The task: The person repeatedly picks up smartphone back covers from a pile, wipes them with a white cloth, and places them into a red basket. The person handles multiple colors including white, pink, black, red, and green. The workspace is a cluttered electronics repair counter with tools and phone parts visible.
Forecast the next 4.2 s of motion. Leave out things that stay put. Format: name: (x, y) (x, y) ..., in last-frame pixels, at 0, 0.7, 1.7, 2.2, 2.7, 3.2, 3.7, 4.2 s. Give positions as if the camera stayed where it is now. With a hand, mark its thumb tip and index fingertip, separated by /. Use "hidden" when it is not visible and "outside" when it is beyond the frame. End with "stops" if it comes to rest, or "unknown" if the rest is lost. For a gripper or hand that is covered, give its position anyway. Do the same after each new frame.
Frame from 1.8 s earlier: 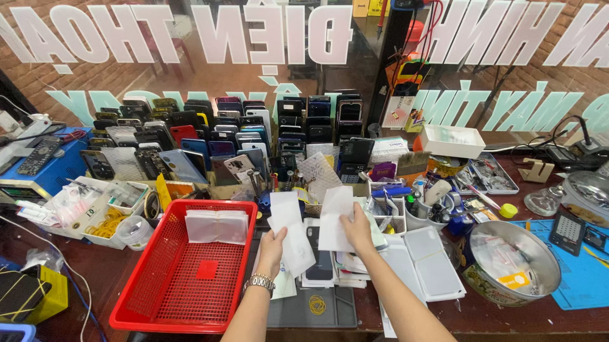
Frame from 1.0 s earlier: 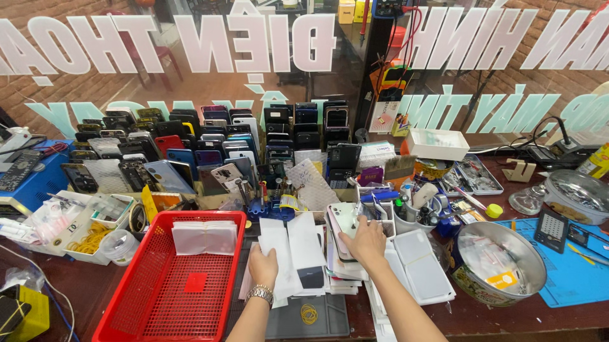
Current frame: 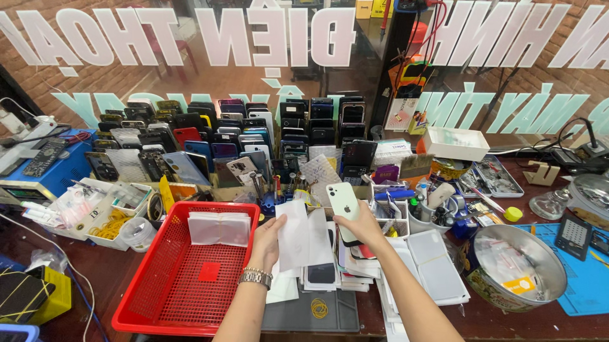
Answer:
pale green phone back cover: (344, 208) (354, 208) (383, 206) (328, 225) (330, 191) (311, 213) (330, 188) (322, 190)
white sleeve marked 12: (293, 233) (300, 212) (328, 220) (299, 234) (298, 231) (286, 233) (300, 256) (299, 236)
left hand: (284, 218)/(287, 217) (289, 233)/(298, 226) (324, 230)/(325, 226) (292, 217)/(295, 221) (288, 218)/(292, 215) (235, 224)/(281, 215) (303, 241)/(305, 247) (304, 236)/(305, 234)
right hand: (336, 218)/(352, 201) (354, 211)/(353, 209) (375, 212)/(381, 209) (330, 232)/(327, 228) (337, 201)/(337, 190) (325, 223)/(320, 215) (340, 201)/(343, 192) (331, 203)/(335, 194)

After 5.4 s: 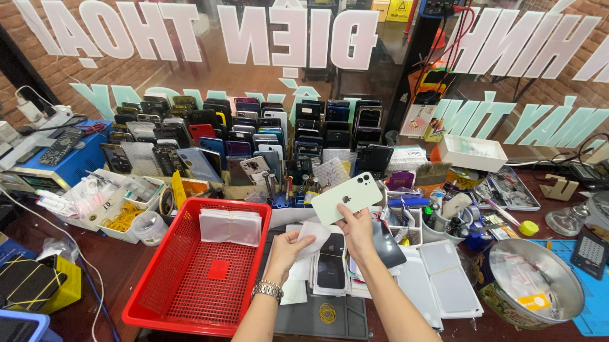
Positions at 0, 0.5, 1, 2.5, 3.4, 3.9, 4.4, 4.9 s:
pale green phone back cover: (346, 198) (336, 200) (322, 211) hidden hidden hidden hidden hidden
black phone back cover: (385, 245) (385, 245) (385, 245) (385, 245) (385, 245) (385, 233) (384, 234) (403, 239)
white sleeve marked 12: (312, 238) (316, 242) (306, 262) (295, 279) (303, 263) stops
plain white sleeve: (288, 217) (288, 217) (288, 217) (331, 217) (339, 219) (333, 240) (335, 253) (361, 259)
left hand: (313, 239)/(313, 237) (317, 241)/(318, 239) (308, 231)/(314, 235) (305, 229)/(312, 219) (317, 218)/(326, 216) (319, 230)/(323, 228) (331, 233)/(330, 242) (364, 242)/(350, 244)
right hand: (340, 206)/(343, 198) (333, 210)/(333, 200) (324, 218)/(323, 208) (341, 222)/(324, 229) (359, 224)/(358, 220) (368, 241)/(391, 230) (365, 246)/(392, 229) (375, 239)/(393, 229)

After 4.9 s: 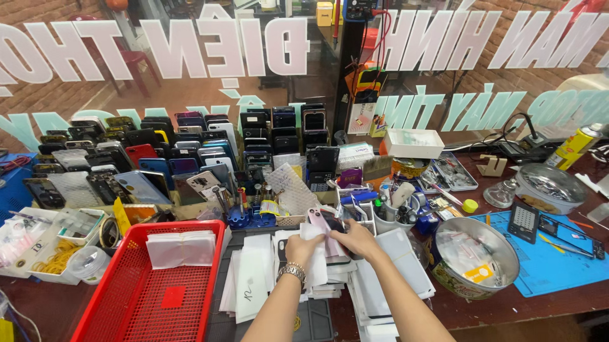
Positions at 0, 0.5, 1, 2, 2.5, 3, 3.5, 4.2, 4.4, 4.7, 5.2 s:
pink phone back cover: (322, 228) (322, 228) (311, 236) (303, 196) (295, 200) (292, 199) (294, 198) (293, 203) (292, 211) (284, 225) (287, 223)
plain white sleeve: (315, 256) (317, 261) (288, 260) (271, 270) (279, 257) (282, 261) (282, 260) (280, 258) (281, 264) stops
left hand: (322, 238)/(310, 243) (326, 242)/(312, 238) (298, 240)/(293, 239) (271, 241)/(277, 243) (284, 244)/(283, 243) (284, 244)/(287, 245) (283, 244)/(286, 242) (281, 241)/(285, 242) (282, 245)/(287, 248) (282, 245)/(286, 248) (277, 242)/(285, 243)
right hand: (331, 235)/(348, 222) (332, 232)/(346, 220) (334, 230)/(347, 217) (313, 198)/(315, 186) (307, 200)/(309, 186) (304, 199)/(305, 186) (306, 196)/(306, 183) (303, 202)/(303, 188) (299, 205)/(297, 189) (291, 217)/(288, 201) (295, 212)/(292, 194)

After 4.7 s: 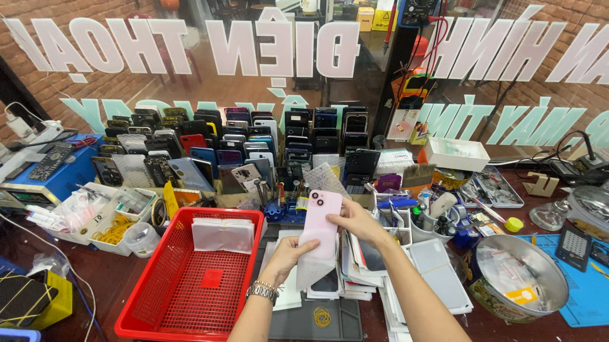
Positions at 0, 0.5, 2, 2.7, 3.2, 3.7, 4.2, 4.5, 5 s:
pink phone back cover: (321, 223) (324, 222) (324, 224) (320, 233) (315, 236) (316, 244) (306, 252) (273, 224) (202, 236)
plain white sleeve: (316, 262) (318, 264) (321, 263) (319, 257) (313, 253) (315, 251) (304, 256) (270, 226) (202, 236)
left hand: (317, 243)/(320, 247) (312, 239)/(320, 242) (316, 230)/(323, 233) (301, 220)/(310, 219) (312, 236)/(319, 241) (300, 220)/(312, 221) (300, 217)/(304, 206) (250, 240)/(253, 229) (189, 245)/(186, 236)
right hand: (329, 216)/(326, 201) (332, 212)/(331, 194) (328, 213)/(330, 185) (330, 206)/(325, 198) (326, 208)/(323, 202) (325, 213)/(322, 210) (312, 224)/(308, 213) (298, 206)/(295, 203) (235, 230)/(235, 224)

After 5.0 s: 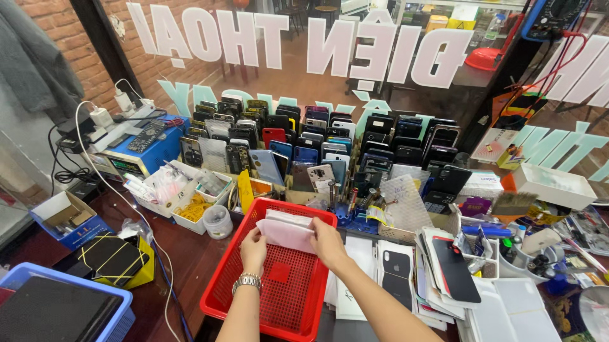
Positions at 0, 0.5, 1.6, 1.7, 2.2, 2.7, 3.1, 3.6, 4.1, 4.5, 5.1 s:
pink phone back cover: (287, 236) (292, 241) (316, 250) stops
black phone back cover: (455, 269) (455, 269) (462, 271) (467, 275) (468, 269) (465, 263) (444, 265) (426, 274) (430, 274) (438, 265) (431, 269)
plain white sleeve: (287, 236) (292, 241) (316, 250) stops
white sleeve marked 12: hidden hidden hidden hidden hidden (336, 284) (355, 269) (361, 262) (366, 236) (397, 254) (391, 254)
left hand: (264, 238)/(262, 228) (282, 250)/(258, 234) (420, 267)/(419, 261) (403, 265)/(402, 261) (367, 293)/(354, 264) (369, 293)/(361, 278) (359, 289)/(357, 282) (361, 282)/(363, 276) (379, 254)/(372, 250) (402, 279)/(407, 272) (375, 239)/(378, 239)
right hand: (314, 235)/(315, 230) (316, 241)/(314, 235) (438, 279)/(464, 266) (443, 281)/(467, 267) (450, 275)/(457, 276) (461, 250)/(461, 254) (437, 259)/(428, 256) (419, 268)/(422, 247) (422, 260)/(410, 261) (417, 248)/(409, 257) (409, 262)/(402, 263)

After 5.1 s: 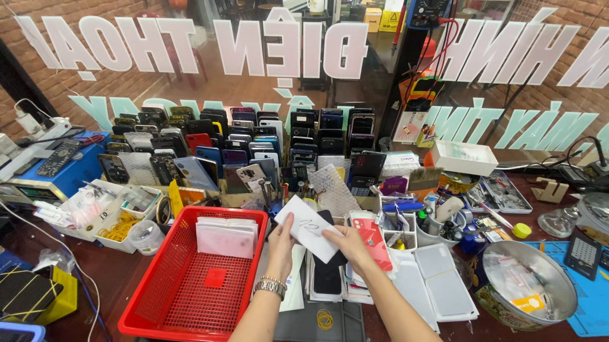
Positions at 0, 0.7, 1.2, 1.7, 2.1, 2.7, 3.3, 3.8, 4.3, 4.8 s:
black phone back cover: (330, 233) (333, 223) (330, 233) (327, 217) (351, 182) (335, 191) (333, 196) (318, 200) (298, 244) (293, 263)
white sleeve marked 12: (308, 228) (282, 217) (309, 235) (310, 253) (319, 249) (317, 243) (312, 253) (304, 251) (298, 244) (293, 265)
left hand: (290, 217)/(296, 217) (268, 209)/(273, 202) (289, 224)/(278, 210) (317, 230)/(311, 231) (320, 235)/(319, 235) (321, 236)/(314, 239) (313, 233)/(315, 234) (308, 226)/(311, 227) (285, 221)/(286, 221) (285, 272)/(273, 261)
right hand: (324, 232)/(321, 234) (334, 218)/(329, 216) (325, 227)/(332, 229) (324, 233)/(331, 229) (351, 194)/(350, 178) (334, 201)/(339, 190) (332, 210)/(335, 199) (323, 201)/(330, 173) (311, 243)/(317, 224) (302, 267)/(307, 250)

